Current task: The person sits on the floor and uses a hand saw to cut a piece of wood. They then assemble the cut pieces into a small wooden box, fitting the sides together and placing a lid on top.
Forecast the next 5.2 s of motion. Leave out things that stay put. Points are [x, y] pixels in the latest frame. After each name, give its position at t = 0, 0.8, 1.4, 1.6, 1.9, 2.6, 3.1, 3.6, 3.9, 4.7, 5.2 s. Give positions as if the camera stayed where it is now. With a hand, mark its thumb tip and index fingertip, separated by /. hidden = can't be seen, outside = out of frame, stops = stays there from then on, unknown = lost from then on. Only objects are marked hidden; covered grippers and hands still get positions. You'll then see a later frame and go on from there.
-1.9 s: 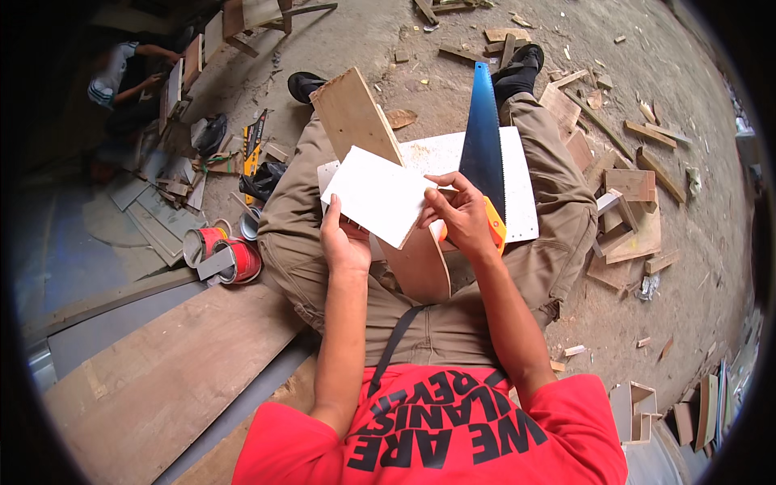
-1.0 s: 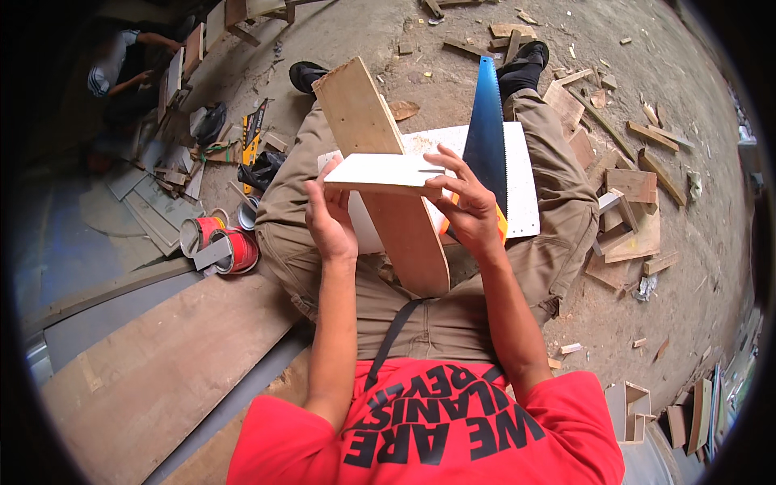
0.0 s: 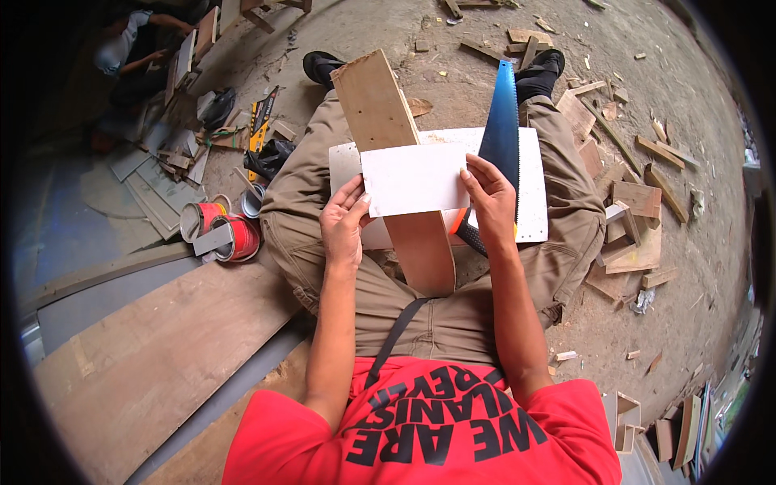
small white rectangular panel: [415, 179] [413, 186] [397, 193] [399, 190] [426, 193] [391, 225] [373, 206] [375, 205] [384, 195] [457, 171] [415, 178]
long plywood plank with curved end: [398, 172] [398, 172] [398, 172] [398, 172] [398, 172] [398, 172] [398, 172] [398, 172] [398, 172] [402, 173] [388, 140]
left hand: [369, 198]/[361, 177] [344, 187]/[372, 164] [332, 183]/[357, 165] [387, 185]/[359, 151] [396, 175]/[373, 139] [351, 213]/[394, 186] [341, 201]/[379, 176] [338, 204]/[372, 174] [340, 203]/[364, 174] [381, 185]/[388, 178] [356, 176]/[375, 166]
right hand: [463, 173]/[465, 159] [363, 265]/[370, 202] [447, 171]/[439, 171] [430, 187]/[417, 185] [457, 201]/[447, 191] [395, 200]/[406, 142] [363, 307]/[360, 283] [357, 302]/[353, 268] [432, 192]/[427, 189] [473, 186]/[476, 178] [417, 210]/[440, 178]

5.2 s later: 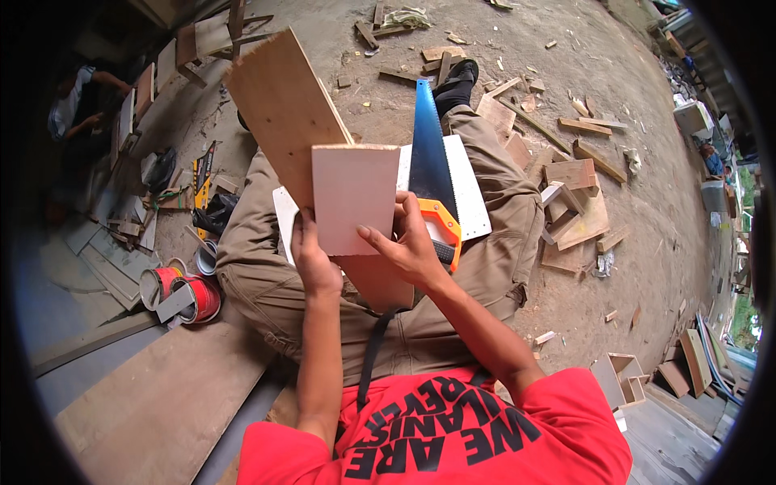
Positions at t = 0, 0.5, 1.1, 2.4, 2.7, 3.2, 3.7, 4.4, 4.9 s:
small white rectangular panel: [355, 200] [374, 81] [408, 114] [374, 193] [287, 197] [350, 245] [367, 230] [364, 238] [374, 233]
long plywood plank with curved end: [325, 170] [349, 134] [330, 120] [335, 113] stops
small open plywood box frame: [559, 207] [559, 207] [559, 207] [570, 160] [441, 123] [336, 199] [336, 199] [344, 219] [344, 218]
left hand: [302, 209]/[317, 198] [314, 171]/[331, 169] [318, 134]/[300, 136] [343, 199]/[356, 188] [257, 220]/[270, 204] [314, 255]/[312, 232] [297, 186]/[294, 165] [309, 206]/[315, 187] [305, 206]/[318, 190]
right hand: [363, 229]/[378, 196] [369, 94]/[393, 90] [423, 122]/[425, 118] [566, 181]/[564, 182] [471, 149]/[472, 136] [384, 210]/[398, 191] [392, 221]/[394, 200] [376, 263]/[399, 209] [364, 286]/[382, 213]

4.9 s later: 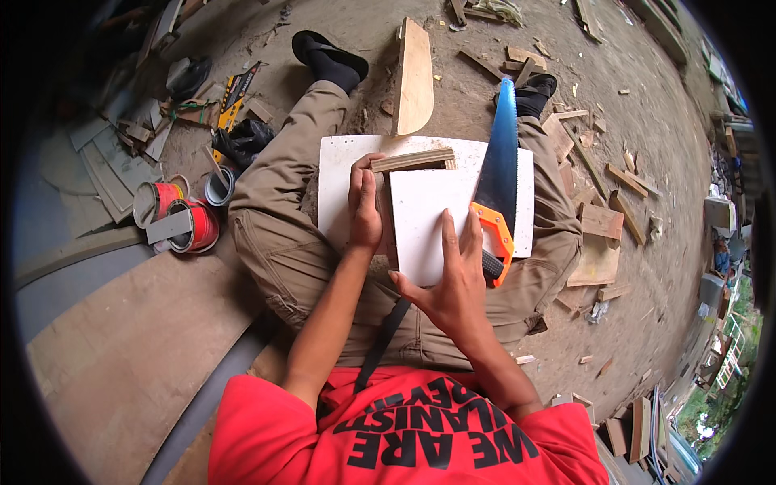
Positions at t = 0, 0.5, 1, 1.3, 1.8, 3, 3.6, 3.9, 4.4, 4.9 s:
small white rectangular panel: [434, 227] [428, 221] [422, 216] [423, 218] [419, 215] [428, 233] [425, 248] [429, 249] [429, 234] [430, 226]
left hand: [365, 170]/[382, 156] [371, 170]/[384, 156] [371, 169]/[384, 157] [373, 167]/[389, 159] [368, 167]/[379, 155] [391, 206]/[387, 166] [424, 185]/[424, 174] [362, 139]/[376, 132] [374, 182]/[379, 151] [388, 189]/[381, 157]

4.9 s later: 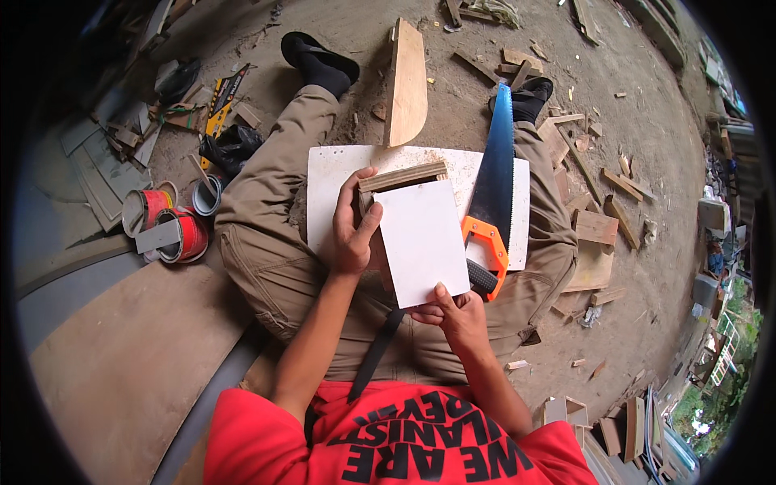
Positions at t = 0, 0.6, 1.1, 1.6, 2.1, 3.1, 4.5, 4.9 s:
small white rectangular panel: [422, 242] [422, 245] [419, 235] [419, 238] [433, 233] [434, 226] [439, 297] [431, 277]
small open plywood box frame: [405, 221] [402, 200] [402, 201] [401, 205] [405, 215] stops
left hand: [378, 206]/[371, 171] [374, 222]/[367, 183] [377, 227]/[369, 199] [403, 241]/[370, 194] [414, 216]/[382, 172] [409, 207]/[381, 163] [402, 286]/[410, 262] [395, 261]/[400, 263]
right hand: [438, 284]/[424, 289] [445, 240]/[466, 201] [448, 241]/[457, 207] [455, 225]/[461, 197] [462, 204]/[466, 179] [463, 193]/[465, 173] [484, 261]/[483, 254] [464, 289]/[475, 259]

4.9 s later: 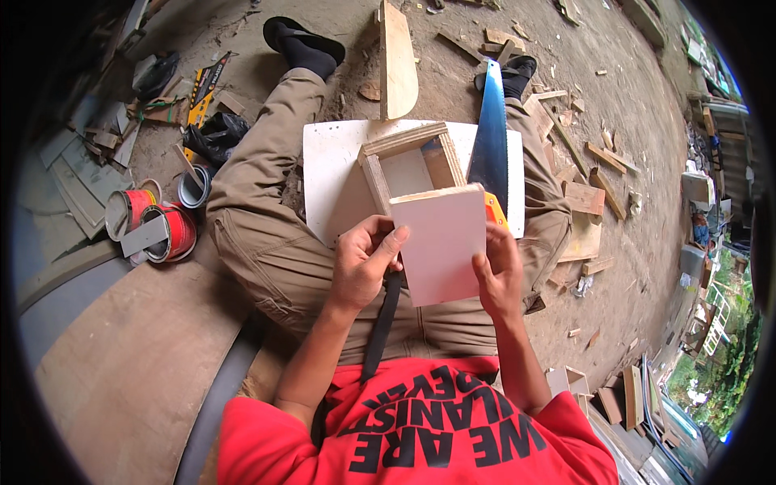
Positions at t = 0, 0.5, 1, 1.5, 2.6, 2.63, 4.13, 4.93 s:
small white rectangular panel: [440, 245] [433, 222] [433, 208] [433, 200] [431, 198] [432, 199] [428, 208] [425, 195]
left hand: [405, 229]/[407, 233] [342, 159]/[346, 151] [383, 174]/[372, 139] [386, 175]/[371, 139] [400, 178]/[377, 139] [398, 178]/[376, 139] [393, 177]/[369, 137] [398, 192]/[354, 153]
right hand: [474, 254]/[481, 226] [472, 246]/[456, 243] [470, 233]/[480, 228] [473, 224]/[481, 220] [507, 207]/[505, 206] [494, 213]/[497, 207] [442, 189]/[458, 153] [446, 211]/[457, 163]

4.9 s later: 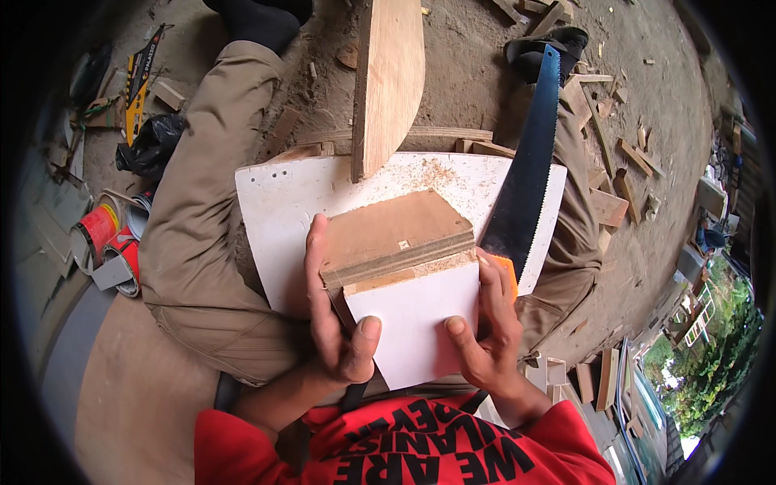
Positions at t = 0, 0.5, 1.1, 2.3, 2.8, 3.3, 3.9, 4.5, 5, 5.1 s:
small white rectangular panel: [416, 319] [414, 321] [427, 298] [421, 306] [423, 307] [413, 311] [410, 312] [408, 313] [396, 267] [394, 265]
small open plywood box frame: [398, 267] [398, 269] [404, 275] [429, 290] [435, 287] [437, 287] [433, 280] [431, 285] [395, 264] [387, 265]
left hand: [377, 323]/[312, 228] [376, 318]/[323, 222] [399, 286]/[338, 204] [419, 265]/[405, 220] [425, 265]/[404, 222] [418, 269]/[406, 225] [408, 275]/[398, 228] [412, 265]/[392, 202] [393, 233]/[359, 158] [388, 233]/[365, 175]
right hand: [444, 318]/[472, 253] [448, 306]/[472, 251] [465, 268]/[484, 213] [442, 329]/[462, 300] [436, 329]/[456, 300] [509, 307]/[470, 284] [471, 319]/[452, 320] [423, 356]/[408, 325] [429, 322]/[416, 269] [427, 316]/[416, 265]

